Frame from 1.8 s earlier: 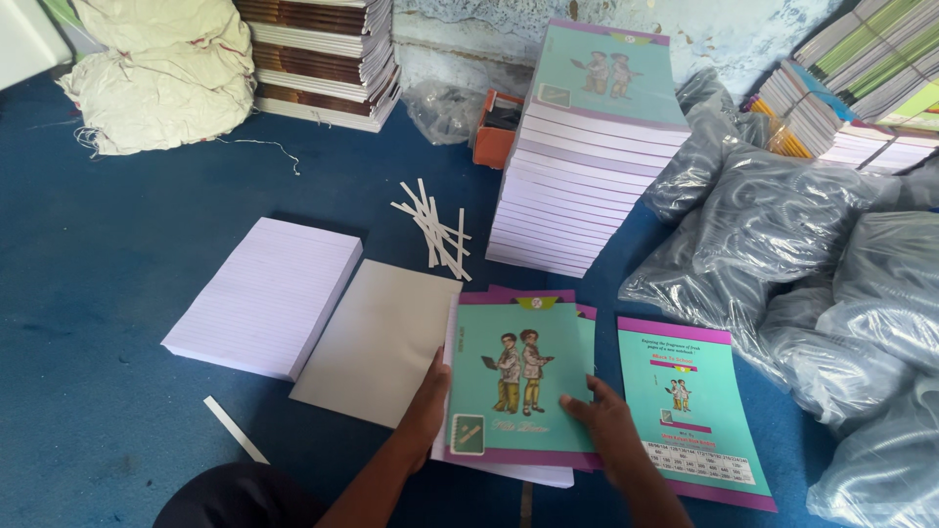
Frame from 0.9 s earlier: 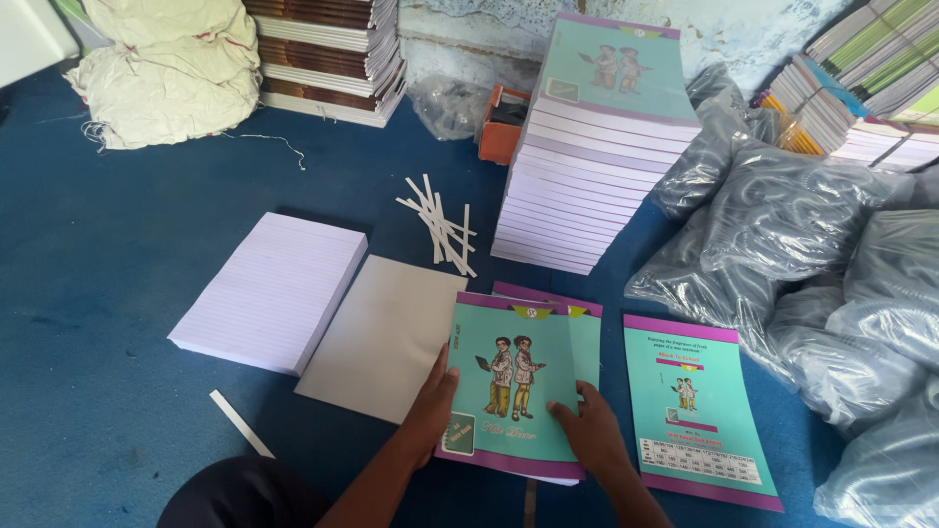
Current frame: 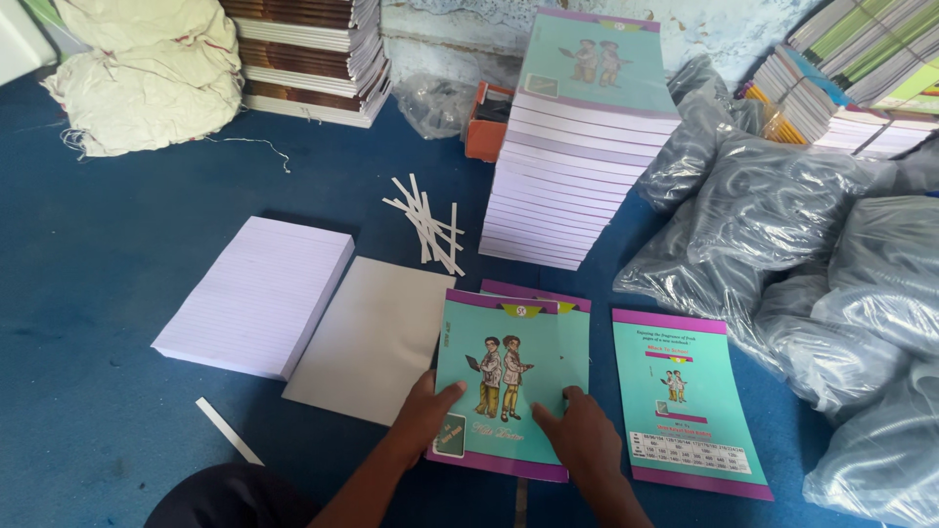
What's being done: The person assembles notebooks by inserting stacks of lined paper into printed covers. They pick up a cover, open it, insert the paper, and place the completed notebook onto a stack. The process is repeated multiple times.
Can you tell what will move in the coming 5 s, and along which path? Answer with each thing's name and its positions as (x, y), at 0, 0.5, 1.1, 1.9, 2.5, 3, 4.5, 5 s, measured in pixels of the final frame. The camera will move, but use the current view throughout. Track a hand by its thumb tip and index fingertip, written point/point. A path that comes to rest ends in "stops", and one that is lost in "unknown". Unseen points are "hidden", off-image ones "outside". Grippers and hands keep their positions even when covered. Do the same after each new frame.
teal illustrated notebook cover with lined pages: (500, 386) (501, 385) (500, 387) (501, 383) (502, 376) (473, 336) (523, 375) (523, 374)
teal back cover with printed table: (685, 400) (685, 400) (684, 400) (682, 388) (647, 354) (620, 360) hidden hidden
left hand: (463, 384)/(457, 379) (463, 391)/(456, 372) (464, 392)/(458, 373) (463, 392)/(457, 373) (461, 392)/(453, 363) (435, 361)/(430, 337) (484, 392)/(474, 364) (486, 387)/(476, 359)
right hand: (534, 407)/(569, 398) (539, 401)/(566, 396) (606, 408)/(644, 402) (646, 379)/(654, 389) (680, 349)/(686, 323) (685, 361)/(687, 333) (593, 394)/(582, 380) (593, 396)/(581, 380)

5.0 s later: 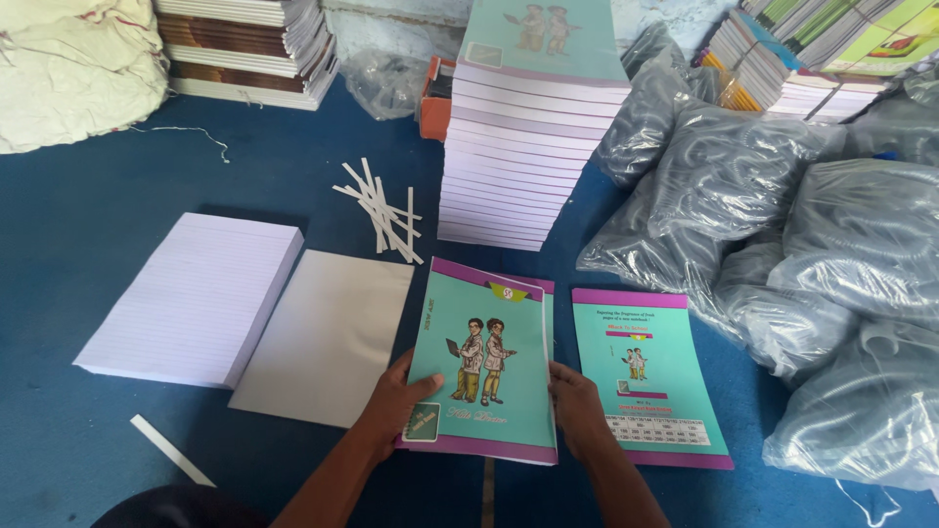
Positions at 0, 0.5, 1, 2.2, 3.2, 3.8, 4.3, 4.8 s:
clear plastic sheet: (324, 337) (324, 337) (324, 337) (323, 335) (328, 339) (428, 363) (458, 364) (476, 363)
left hand: (441, 381)/(432, 351) (445, 379)/(434, 350) (446, 377)/(430, 348) (372, 385)/(354, 369) (336, 353)/(330, 358) (445, 376)/(430, 382) (519, 406)/(489, 416) (422, 380)/(387, 353)
right hand: (553, 379)/(542, 364) (557, 369)/(539, 359) (518, 378)/(543, 363) stops

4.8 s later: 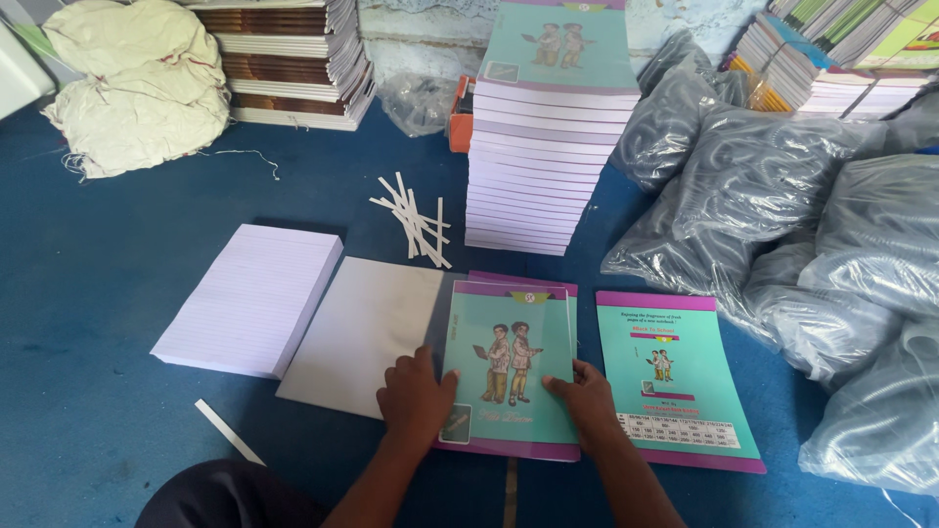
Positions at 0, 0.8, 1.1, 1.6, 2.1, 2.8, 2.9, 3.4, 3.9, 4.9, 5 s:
teal illustrated notebook cover with lined pages: (509, 370) (507, 370) (511, 369) (507, 337) (513, 340) (523, 342) stops
clear plastic sheet: (506, 364) (507, 364) (510, 363) (504, 337) (512, 342) (522, 344) stops
left hand: (455, 377)/(423, 351) (470, 396)/(447, 356) (470, 396)/(452, 363) (437, 323)/(409, 295) (456, 329)/(445, 288) (447, 332)/(443, 304) (446, 329)/(444, 302) (445, 324)/(439, 293) (444, 324)/(449, 314) stops
right hand: (545, 381)/(571, 366) (542, 376)/(569, 366) (547, 377)/(570, 361) (537, 321)/(530, 284) (544, 330)/(525, 299) (599, 338)/(607, 289) (615, 339)/(630, 293) (618, 330)/(619, 309) (611, 337)/(608, 323) stops

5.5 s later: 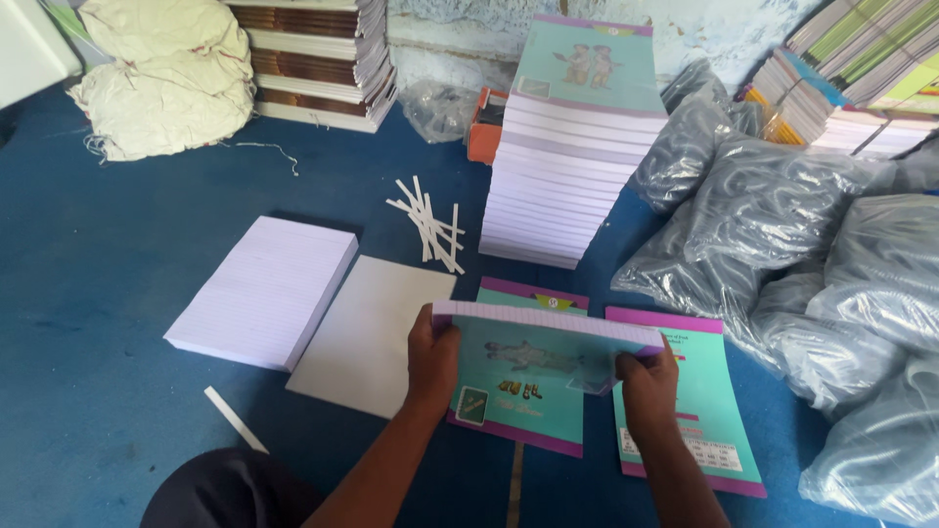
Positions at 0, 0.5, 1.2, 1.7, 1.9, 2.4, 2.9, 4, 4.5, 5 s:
teal illustrated notebook cover with lined pages: (537, 352) (538, 349) (534, 345) (541, 352) (535, 338) (558, 313) (565, 321) (553, 326) stops
clear plastic sheet: (537, 353) (538, 350) (531, 346) (538, 354) (535, 340) (558, 313) (565, 321) (552, 327) stops
left hand: (457, 323)/(462, 313) (455, 324)/(461, 314) (454, 327)/(462, 319) (457, 334)/(458, 321) (436, 334)/(412, 310) (510, 314)/(499, 288) (517, 316)/(506, 306) (508, 326)/(492, 305) stops
right hand: (619, 356)/(621, 335) (616, 346)/(636, 283) (532, 339)/(542, 303) (534, 347)/(532, 328) (547, 330)/(543, 309) (596, 318)/(593, 305) (593, 342)/(592, 339) (582, 343)/(600, 321) stops

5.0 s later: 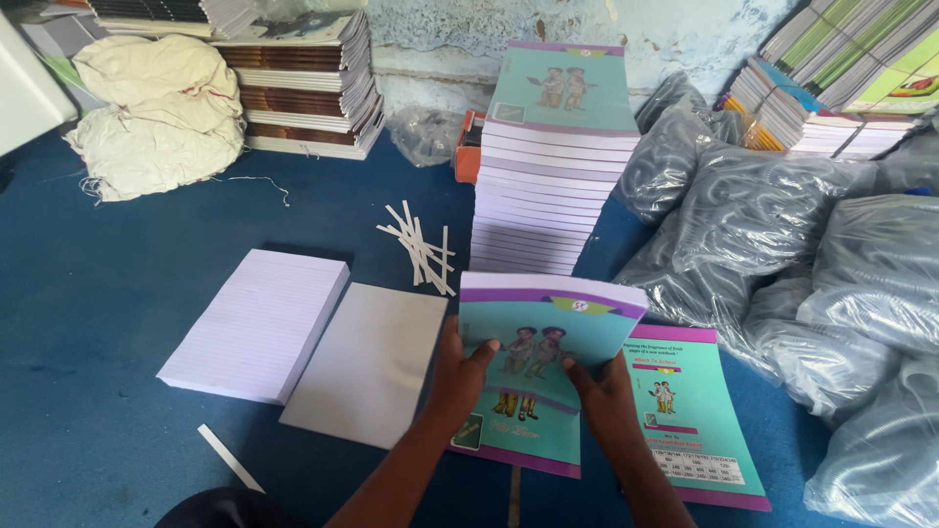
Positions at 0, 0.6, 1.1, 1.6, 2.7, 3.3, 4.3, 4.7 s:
teal illustrated notebook cover with lined pages: (540, 342) (536, 338) (537, 339) (533, 331) (564, 101) (565, 65) (558, 94) (558, 95)
clear plastic sheet: (540, 343) (536, 340) (537, 340) (533, 331) (565, 98) (565, 63) (558, 93) (558, 94)
left hand: (495, 343)/(482, 324) (485, 344)/(474, 323) (486, 345)/(476, 334) (482, 330)/(476, 316) (508, 69)/(502, 77) (518, 44)/(504, 54) (518, 72)/(509, 79) (517, 73)/(511, 78)
right hand: (569, 364)/(583, 340) (566, 362)/(582, 341) (588, 376)/(585, 358) (587, 367)/(587, 345) (651, 97)/(642, 109) (627, 55)/(625, 67) (613, 91)/(611, 101) (613, 94)/(611, 103)

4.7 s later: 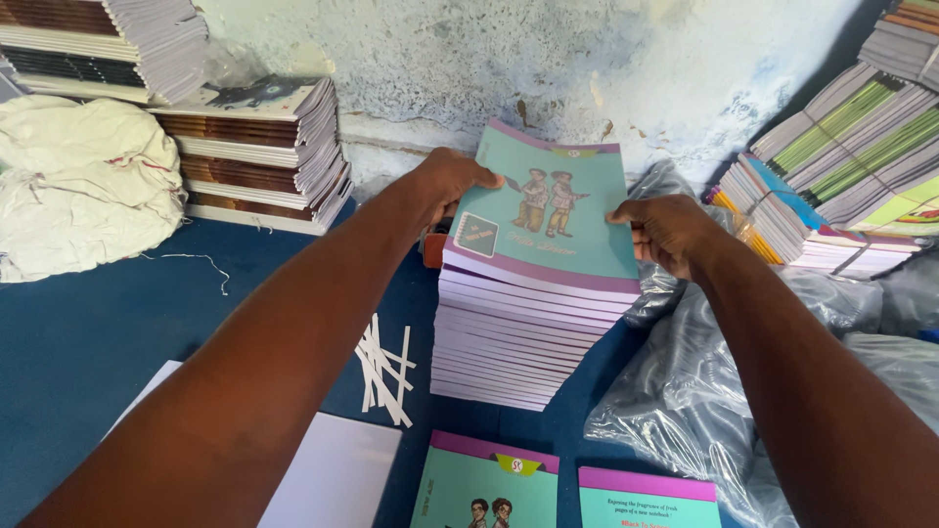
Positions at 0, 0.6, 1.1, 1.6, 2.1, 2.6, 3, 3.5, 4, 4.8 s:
left hand: (499, 181)/(492, 182) (500, 187)/(486, 184) (500, 186)/(483, 186) (498, 189)/(484, 186) (500, 194)/(477, 186) (500, 190)/(488, 187) (499, 173)/(494, 189) (494, 160)/(484, 181) (401, 235)/(405, 246) outside/(407, 513)
right hand: (612, 215)/(609, 221) (612, 217)/(611, 223) (631, 238)/(609, 220) (604, 221)/(620, 232) (609, 226)/(623, 235) (635, 243)/(610, 228) (596, 218)/(603, 235) (608, 198)/(603, 235) (688, 248)/(672, 267) outside

